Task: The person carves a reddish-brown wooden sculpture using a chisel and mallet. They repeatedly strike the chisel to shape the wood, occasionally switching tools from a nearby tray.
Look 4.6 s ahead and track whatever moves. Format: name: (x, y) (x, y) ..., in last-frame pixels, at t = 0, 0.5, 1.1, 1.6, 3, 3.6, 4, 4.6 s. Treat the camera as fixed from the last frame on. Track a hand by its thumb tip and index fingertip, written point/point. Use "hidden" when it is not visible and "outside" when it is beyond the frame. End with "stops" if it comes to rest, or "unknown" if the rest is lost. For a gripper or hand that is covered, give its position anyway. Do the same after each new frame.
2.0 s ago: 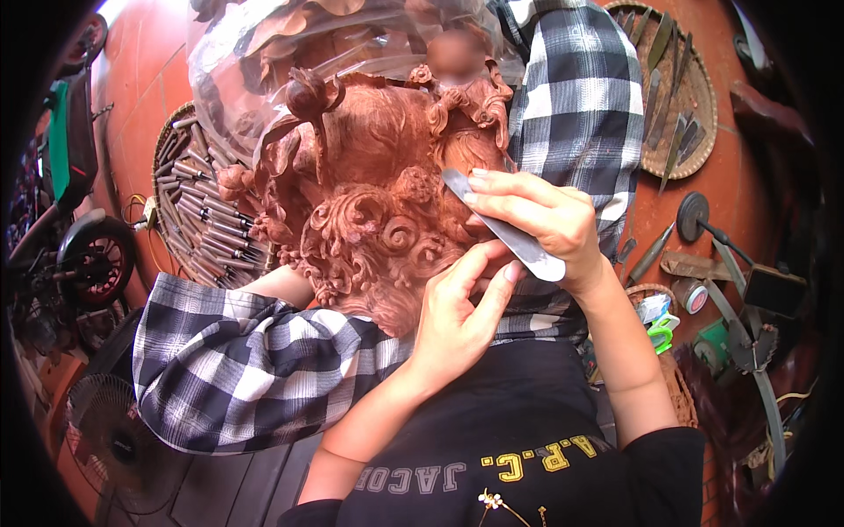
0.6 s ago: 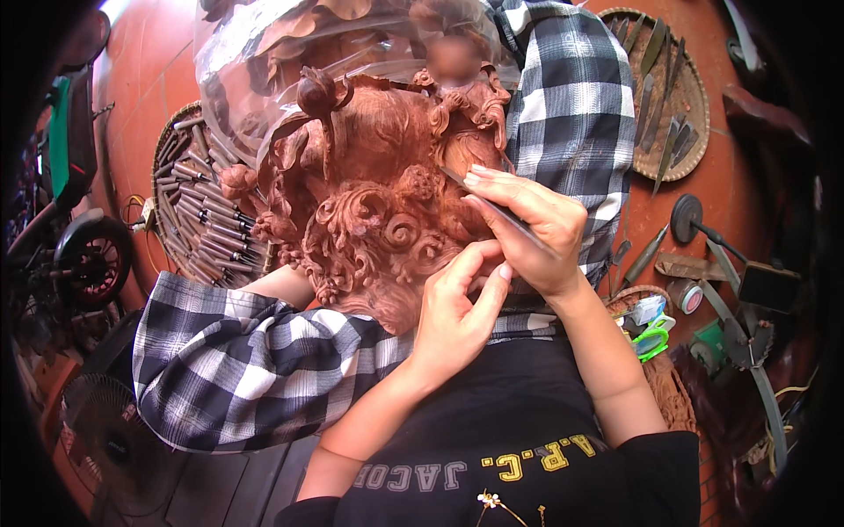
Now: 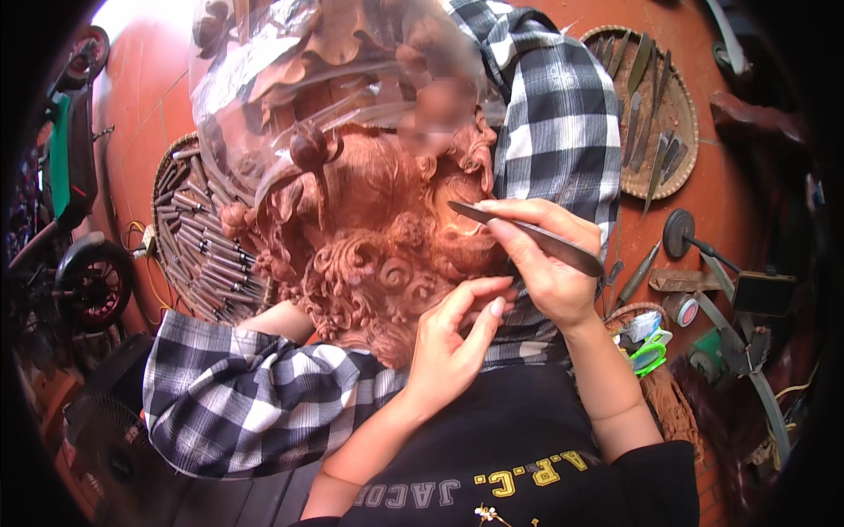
short rounded steel scraper: (527, 237) (523, 234) (500, 274) (586, 233) (623, 138) hidden hidden hidden
long dark pointed scraper blade: hidden hidden hidden hidden (642, 183) (519, 276) (494, 276) (511, 269)
left hand: (499, 305)/(505, 284) (503, 310)/(507, 289) (506, 366)/(494, 358) (503, 352)/(498, 335) (494, 315)/(490, 311) (471, 291)/(495, 275) (484, 285)/(498, 256) (486, 281)/(503, 259)
right hand: (496, 225)/(489, 205) (488, 237)/(488, 218) (463, 252)/(464, 233) (565, 236)/(569, 210) (666, 169)/(657, 163) (483, 250)/(491, 211) (462, 240)/(461, 210) (471, 247)/(465, 217)

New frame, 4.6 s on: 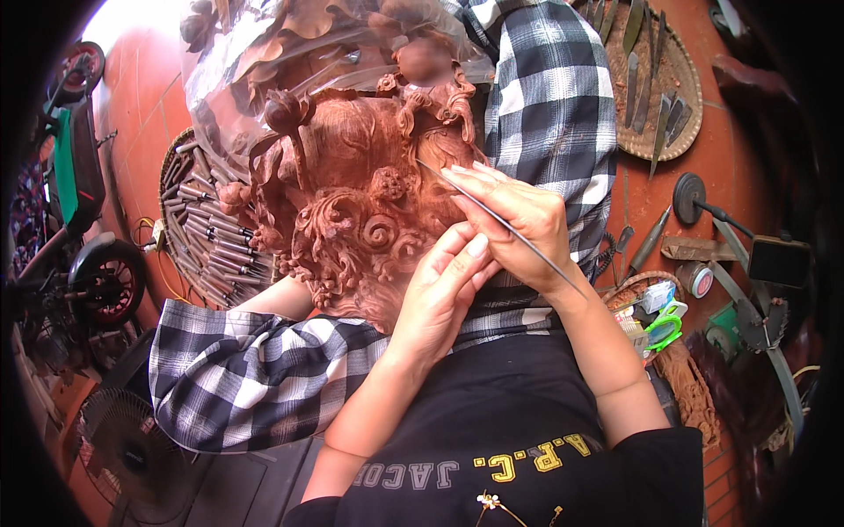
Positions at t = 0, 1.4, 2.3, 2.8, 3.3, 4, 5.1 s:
long dark pointed scraper blade: (504, 225) (511, 35) (426, 81) (379, 95) (399, 87) (582, 110) (643, 105)
left hand: (475, 238)/(496, 216) (526, 297)/(533, 257) (529, 285)/(529, 256) (530, 286)/(532, 255) (528, 284)/(533, 254) (525, 283)/(534, 258) (505, 272)/(514, 254)
right hand: (460, 204)/(451, 173) (497, 151)/(500, 131) (442, 165)/(437, 146) (435, 148)/(435, 135) (479, 136)/(477, 125) (627, 121)/(607, 140) (637, 144)/(642, 133)

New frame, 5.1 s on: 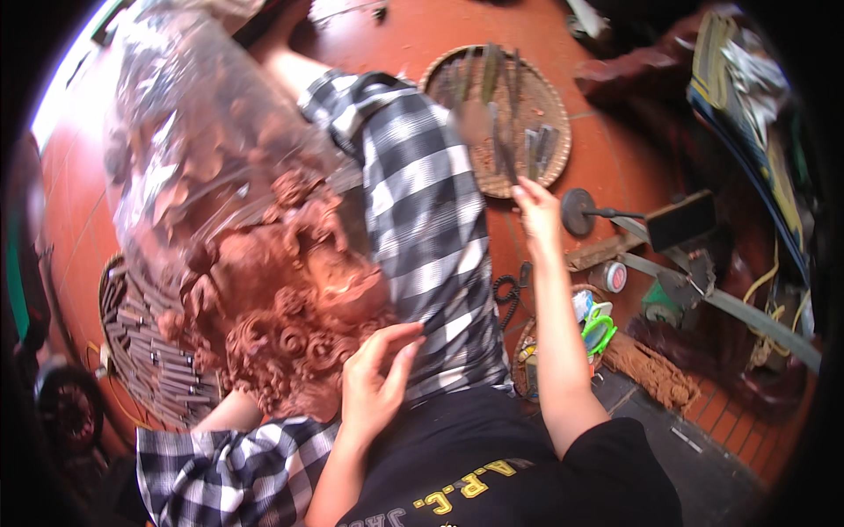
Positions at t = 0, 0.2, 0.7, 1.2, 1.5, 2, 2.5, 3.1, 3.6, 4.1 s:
long dark pointed scraper blade: (505, 155) (492, 151) hidden hidden hidden (493, 167) (493, 167) (493, 167) hidden hidden
tapered square-ended steel scraper: (531, 152) (531, 152) (531, 152) (531, 152) (531, 152) (531, 152) (531, 152) (528, 155) (487, 248) (227, 352)
left hand: (411, 346)/(415, 329) (405, 343)/(410, 328) (416, 345)/(421, 327) (432, 353)/(436, 331) (420, 356)/(427, 336) (394, 349)/(400, 333) (237, 467)/(224, 434) (145, 453)/(129, 421) (159, 478)/(124, 438) outside/(155, 485)
right hand: (514, 188)/(518, 175) (488, 175)/(496, 157) (484, 174)/(486, 168) (491, 169)/(496, 170) (481, 161)/(484, 167) (511, 178)/(511, 185) (531, 171)/(535, 175) (508, 171)/(519, 175) (533, 210)/(522, 186) (355, 275)/(368, 274)

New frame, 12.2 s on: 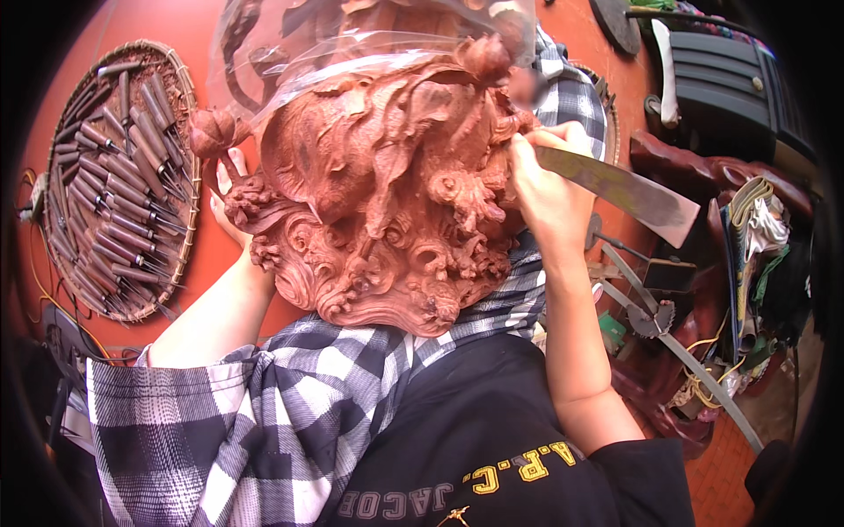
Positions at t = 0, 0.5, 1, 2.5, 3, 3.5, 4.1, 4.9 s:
tapered square-ended steel scraper: (609, 187) (613, 223) (574, 282) (606, 246) (598, 251) (631, 220) (629, 205) (633, 222)
right hand: (516, 137)/(522, 148) (527, 148)/(528, 154) (521, 183)/(528, 186) (514, 178)/(519, 169) (524, 172)/(524, 167) (529, 153)/(534, 159) (527, 149)/(531, 152) (550, 158)/(548, 161)

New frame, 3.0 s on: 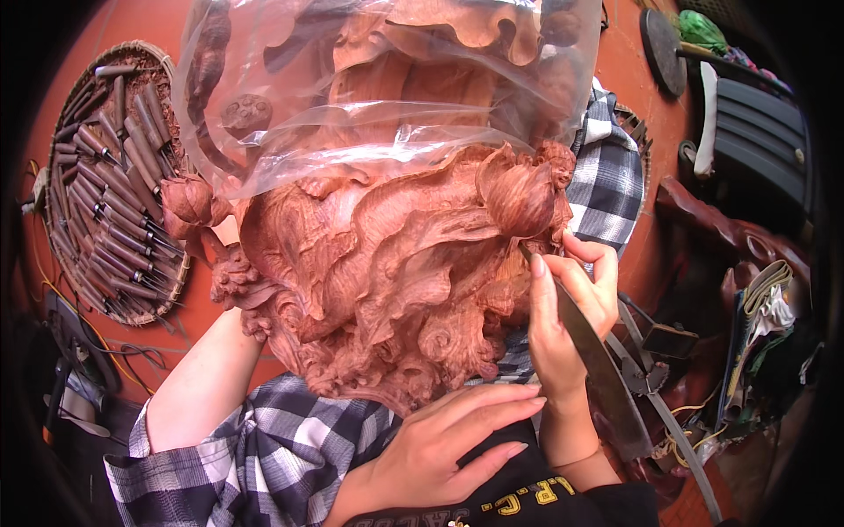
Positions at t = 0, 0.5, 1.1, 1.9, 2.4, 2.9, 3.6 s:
tapered square-ended steel scraper: (596, 362) (640, 333) (643, 314) (641, 336) (670, 306) (588, 209) (584, 207)
left hand: (516, 448)/(536, 403) (510, 451)/(527, 411) (499, 456)/(515, 417) (496, 446)/(510, 407) (461, 399)/(475, 371) (435, 361)/(451, 346) (446, 358)/(454, 337)
right hand: (541, 262)/(542, 257) (552, 241)/(555, 247) (551, 235)/(554, 237) (573, 255)/(570, 256) (621, 283)/(619, 275) (567, 223)/(567, 235) (556, 137)/(563, 145)

